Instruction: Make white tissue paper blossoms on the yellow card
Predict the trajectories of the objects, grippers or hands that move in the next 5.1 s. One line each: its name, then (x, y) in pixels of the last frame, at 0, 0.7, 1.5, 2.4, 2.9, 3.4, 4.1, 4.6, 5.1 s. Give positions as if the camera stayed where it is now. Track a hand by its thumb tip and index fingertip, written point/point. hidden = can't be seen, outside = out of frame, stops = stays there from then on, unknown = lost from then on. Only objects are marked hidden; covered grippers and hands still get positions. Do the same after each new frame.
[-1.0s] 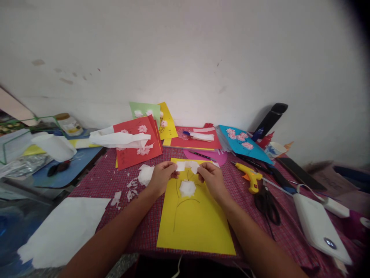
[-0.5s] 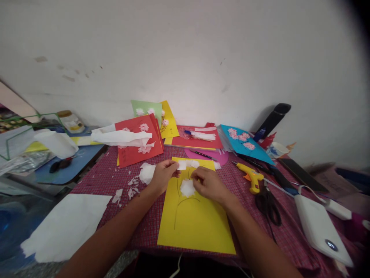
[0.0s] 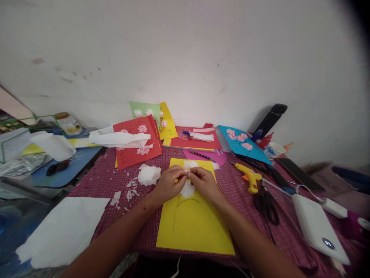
small white tissue paper strip: (187, 173) (180, 165) (186, 172) stops
left hand: (185, 176)/(190, 176) (179, 167)/(176, 165) (186, 175)/(185, 170) (186, 175)/(188, 173) (186, 173)/(187, 175) stops
right hand: (189, 174)/(189, 178) (194, 188)/(189, 188) (189, 175)/(188, 176) (189, 176)/(190, 178) (189, 175)/(190, 177) (189, 175)/(189, 176) (188, 176)/(189, 178) (189, 175)/(189, 178) (190, 174)/(190, 178)

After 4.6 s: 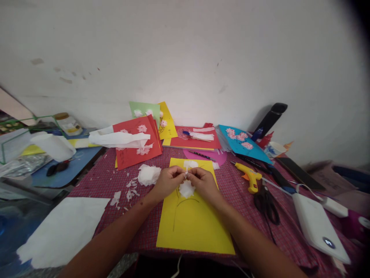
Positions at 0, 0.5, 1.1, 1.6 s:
small white tissue paper strip: (186, 172) (186, 172) (180, 165) (185, 173)
left hand: (185, 175)/(186, 177) (184, 173)/(185, 176) (177, 166)/(175, 166) (184, 174)/(185, 174)
right hand: (188, 174)/(189, 178) (190, 174)/(190, 177) (198, 180)/(196, 181) (186, 177)/(187, 178)

